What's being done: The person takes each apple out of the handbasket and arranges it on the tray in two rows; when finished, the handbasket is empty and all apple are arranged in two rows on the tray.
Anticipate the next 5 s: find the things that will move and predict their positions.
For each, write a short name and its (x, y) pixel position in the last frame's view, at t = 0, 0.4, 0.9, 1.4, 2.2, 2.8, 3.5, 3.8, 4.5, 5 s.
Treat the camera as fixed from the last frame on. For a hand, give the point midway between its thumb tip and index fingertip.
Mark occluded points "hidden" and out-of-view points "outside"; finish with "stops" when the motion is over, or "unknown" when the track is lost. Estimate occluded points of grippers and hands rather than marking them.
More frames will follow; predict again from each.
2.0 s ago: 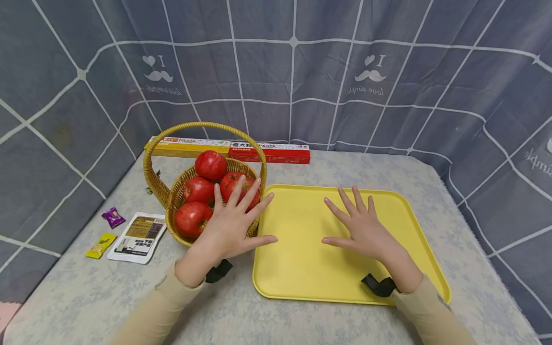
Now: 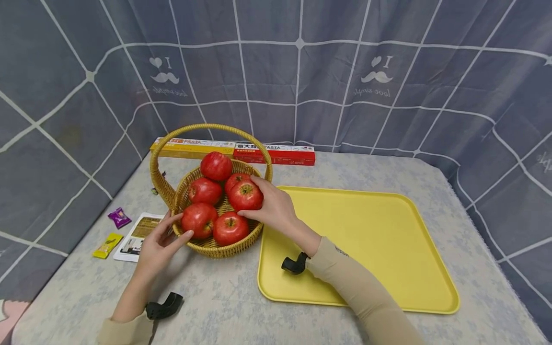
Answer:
red apple: (246, 196) (266, 189) (305, 187) (294, 195) stops
red apple: (230, 229) (230, 229) (230, 229) (230, 229) (230, 229) (229, 229) (266, 201) (322, 184) (343, 198) (343, 197)
right hand: (241, 194) (265, 190) (303, 186) (291, 194) (245, 205) (221, 229) (260, 202) (316, 185) (338, 194) (340, 192)

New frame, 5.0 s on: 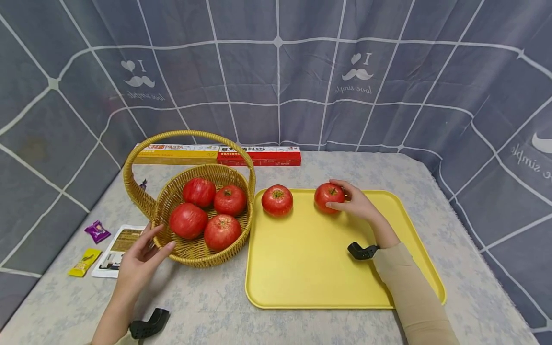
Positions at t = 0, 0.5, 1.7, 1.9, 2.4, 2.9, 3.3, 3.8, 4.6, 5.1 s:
red apple: (223, 233) (223, 233) (218, 234) (220, 229) (278, 196) (363, 181) (375, 191) (383, 197) stops
right hand: (326, 192) (286, 193) (204, 235) (209, 229) (274, 195) (359, 175) (373, 187) (386, 194) (331, 155) (235, 180)

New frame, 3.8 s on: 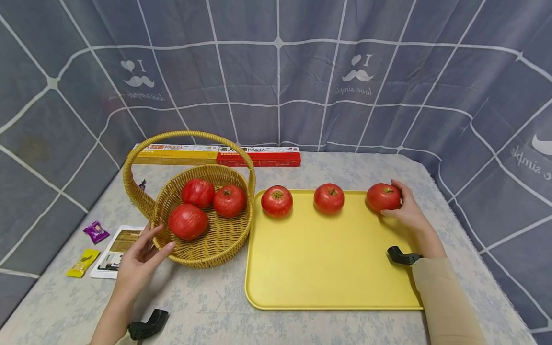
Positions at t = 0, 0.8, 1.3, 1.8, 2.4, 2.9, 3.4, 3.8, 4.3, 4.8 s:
red apple: (229, 201) (229, 201) (229, 201) (227, 201) (217, 220) (222, 223) (264, 243) (279, 260) (277, 264) (276, 266)
right hand: (385, 195) (331, 155) (235, 181) (213, 190) (207, 214) (211, 221) (255, 244) (269, 262) (262, 261) (203, 197)

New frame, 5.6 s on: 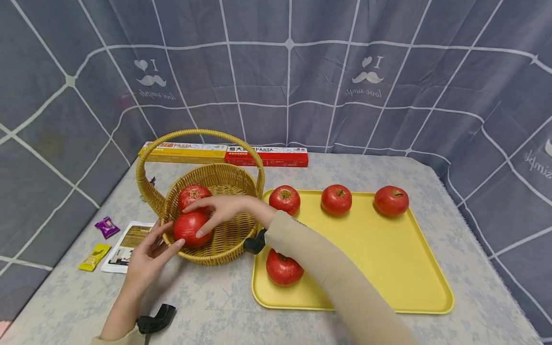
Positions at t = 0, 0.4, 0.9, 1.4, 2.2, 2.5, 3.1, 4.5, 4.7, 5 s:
red apple: (193, 229) (195, 234) (206, 227) (279, 218) (343, 250) (346, 258) stops
red apple: (195, 196) (195, 196) (195, 196) (195, 196) (195, 196) (195, 196) (195, 196) (193, 201) (193, 201) (196, 210)
right hand: (186, 223) (188, 233) (198, 225) (275, 222) (336, 249) (338, 257) (296, 197) (179, 194) (180, 197) (183, 209)

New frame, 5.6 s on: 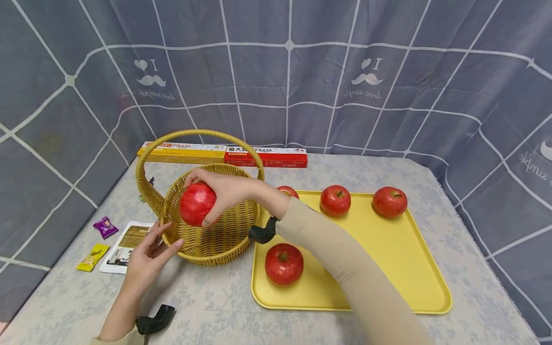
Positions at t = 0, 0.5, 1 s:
red apple: (198, 204) (300, 195) (382, 213)
right hand: (192, 206) (293, 199) (380, 217)

